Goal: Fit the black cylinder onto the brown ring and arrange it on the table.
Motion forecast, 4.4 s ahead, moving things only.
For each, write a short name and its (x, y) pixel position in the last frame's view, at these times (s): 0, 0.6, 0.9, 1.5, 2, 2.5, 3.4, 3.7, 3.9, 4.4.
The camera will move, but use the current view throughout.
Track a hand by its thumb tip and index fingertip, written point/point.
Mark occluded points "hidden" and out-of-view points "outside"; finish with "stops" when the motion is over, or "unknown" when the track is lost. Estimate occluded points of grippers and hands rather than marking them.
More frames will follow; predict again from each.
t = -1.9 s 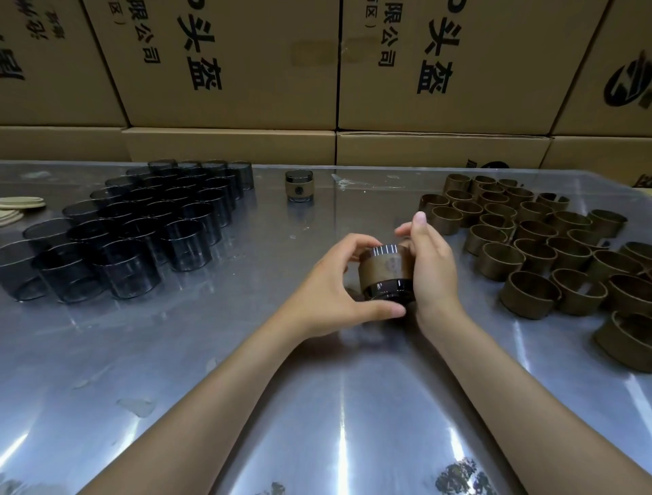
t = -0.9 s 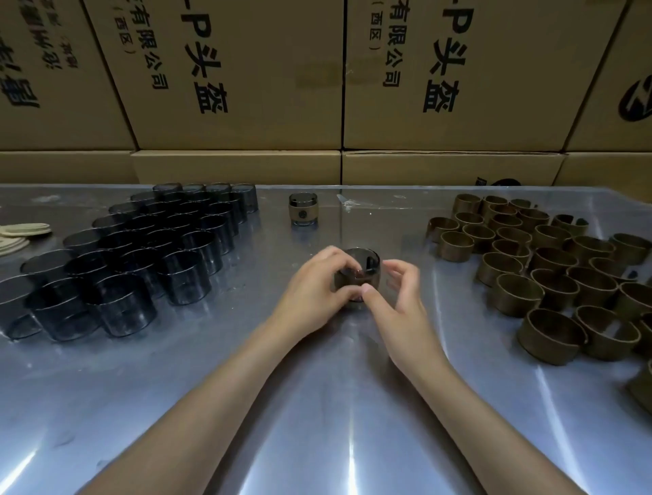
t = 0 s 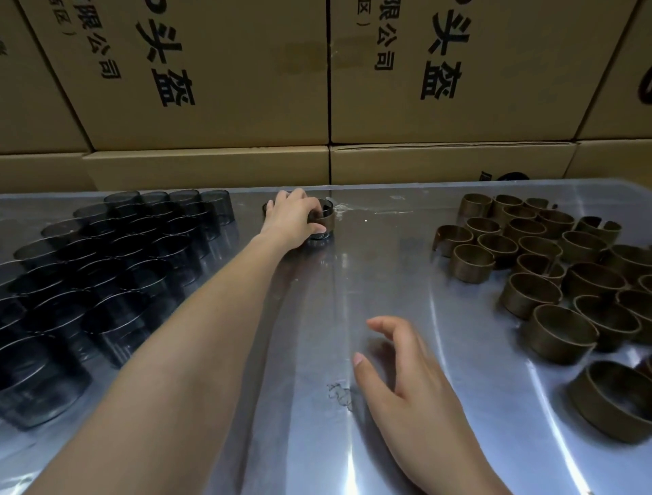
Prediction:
black translucent cylinder: (122, 326) (122, 326) (122, 326) (122, 326) (165, 314) (341, 344) (345, 358) (337, 377) (344, 362) (358, 346)
left hand: (324, 224)/(317, 209) (319, 224)/(313, 211) (316, 228)/(310, 202) (282, 305)/(258, 262) (184, 342)/(192, 289) (350, 355)/(371, 311) (393, 360)/(347, 320) (335, 316)/(334, 343) (326, 319)/(352, 320) (363, 365)/(357, 298)
right hand: (356, 360)/(361, 326) (350, 360)/(360, 334) (353, 360)/(360, 328) (356, 352)/(361, 325) (364, 347)/(365, 328) (339, 373)/(358, 301) (326, 419)/(343, 332) (310, 433)/(325, 335) (325, 414)/(341, 329) (337, 404)/(348, 321)

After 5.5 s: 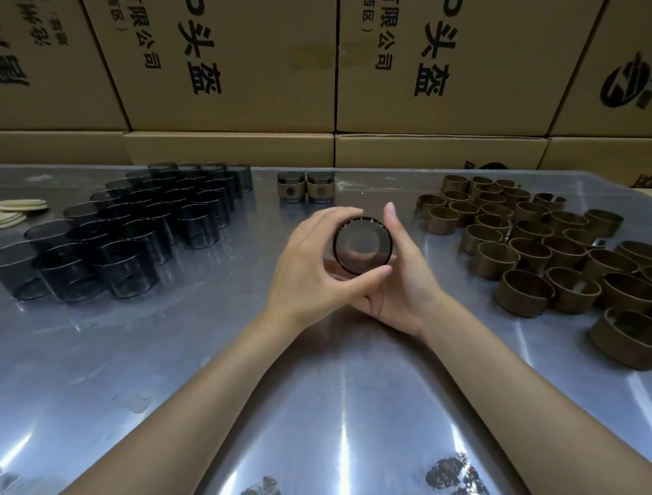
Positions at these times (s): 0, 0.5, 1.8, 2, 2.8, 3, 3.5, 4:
black translucent cylinder: (363, 245) (344, 251) (346, 249) (353, 242) (353, 246) (347, 254) (356, 249) (353, 242)
left hand: (385, 265)/(362, 209) (370, 227)/(354, 224) (386, 250)/(352, 225) (389, 255)/(348, 212) (361, 245)/(338, 209) (334, 223)/(341, 250) (354, 273)/(340, 220) (355, 247)/(351, 243)
right hand: (379, 204)/(320, 247) (356, 215)/(319, 246) (351, 219)/(328, 253) (364, 220)/(343, 231) (357, 242)/(364, 222) (345, 265)/(356, 227) (366, 226)/(350, 238) (342, 264)/(365, 222)

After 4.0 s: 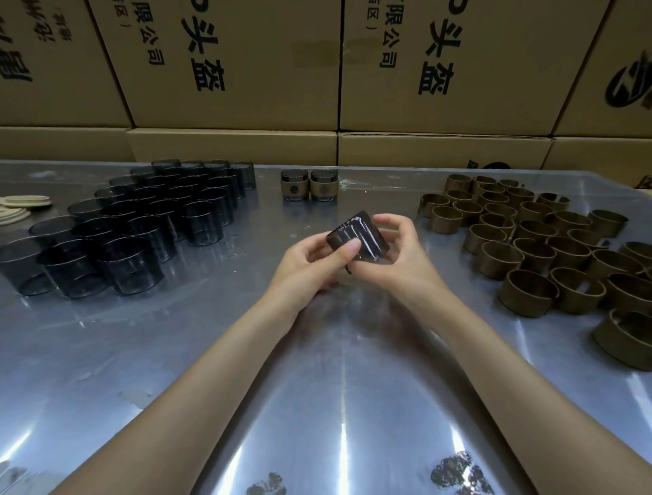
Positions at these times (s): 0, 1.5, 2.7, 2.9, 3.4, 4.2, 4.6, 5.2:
black translucent cylinder: (358, 241) (367, 268) (365, 270) (364, 270) (363, 269) (368, 256) (379, 256) (365, 239)
brown ring: (498, 260) (414, 261) (367, 238) (365, 240) (372, 243) (367, 222) (383, 242) (364, 229)
left hand: (360, 245)/(355, 241) (349, 239)/(355, 240) (357, 237)/(369, 243) (359, 240)/(365, 235) (356, 239)/(372, 238) (345, 217)/(355, 235) (352, 221)/(361, 243) (350, 219)/(367, 238)
right hand: (346, 263)/(369, 221) (403, 269)/(411, 233) (372, 226)/(356, 227) (372, 229)/(356, 233) (366, 232)/(365, 237) (385, 208)/(351, 230) (399, 206)/(369, 230) (379, 226)/(349, 232)

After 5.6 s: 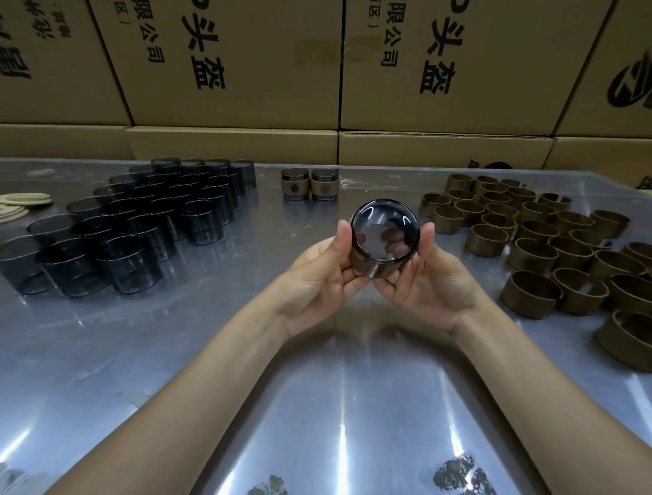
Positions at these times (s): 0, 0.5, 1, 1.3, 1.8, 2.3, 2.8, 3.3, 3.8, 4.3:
black translucent cylinder: (384, 237) (366, 280) (370, 287) (367, 286) (370, 279) (364, 234) (361, 190) (355, 182) stops
brown ring: (383, 251) (366, 268) (369, 271) (367, 271) (372, 267) (366, 239) (362, 191) (357, 184) stops
left hand: (360, 223)/(397, 235) (326, 198)/(346, 260) (338, 207)/(345, 270) (341, 203)/(343, 269) (368, 225)/(356, 264) (372, 250)/(367, 237) (369, 198)/(357, 188) (362, 191)/(354, 182) (360, 189)/(352, 181) (357, 196)/(348, 169)
right hand: (429, 229)/(362, 230) (396, 202)/(393, 256) (392, 205)/(389, 266) (393, 204)/(390, 268) (409, 204)/(391, 259) (386, 237)/(380, 237) (343, 259)/(346, 251) (339, 263)/(339, 257) (339, 263)/(341, 256) (339, 266)/(340, 264)

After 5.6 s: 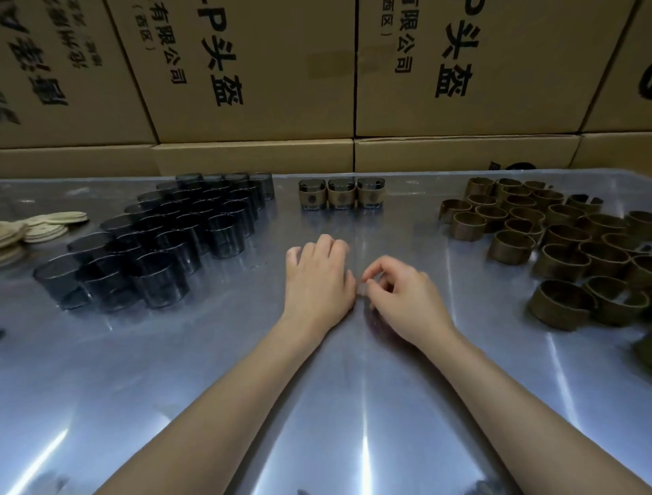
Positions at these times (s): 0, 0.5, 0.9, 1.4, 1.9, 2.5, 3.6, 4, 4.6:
black translucent cylinder: (161, 278) (160, 272) (235, 263) (372, 278) (376, 266) (377, 263) (392, 253) (396, 267) (414, 268)
left hand: (348, 265)/(344, 246) (220, 279)/(179, 248) (248, 270)/(242, 230) (382, 282)/(377, 243) (404, 276)/(371, 248) (352, 240)/(372, 235) (413, 284)/(390, 216) (427, 285)/(399, 234) (393, 242)/(411, 229)
right hand: (370, 282)/(363, 282) (375, 301)/(370, 303) (379, 297)/(371, 302) (360, 302)/(373, 277) (365, 292)/(375, 254) (352, 297)/(376, 254) (414, 216)/(364, 248) (398, 222)/(371, 249) (405, 238)/(381, 271)

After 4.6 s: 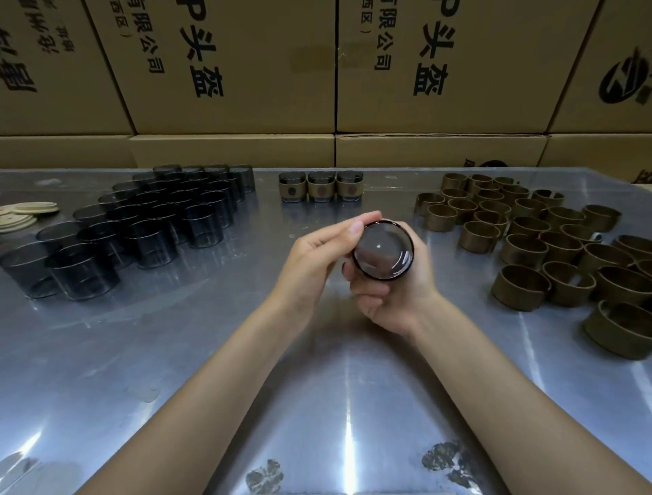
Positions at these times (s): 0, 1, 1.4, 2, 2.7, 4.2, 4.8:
black translucent cylinder: (383, 250) (360, 246) (366, 245) (352, 233) (363, 247) (358, 266) (358, 266)
left hand: (362, 225)/(380, 214) (328, 203)/(334, 217) (366, 251)/(351, 224) (354, 242)/(324, 212) (363, 277)/(354, 217) (350, 252)/(347, 236) (347, 250)/(345, 236)
right hand: (376, 223)/(353, 254) (371, 219)/(356, 226) (377, 234)/(364, 202) (358, 237)/(366, 210) (375, 213)/(351, 238) (423, 246)/(424, 228) (453, 245)/(460, 230)

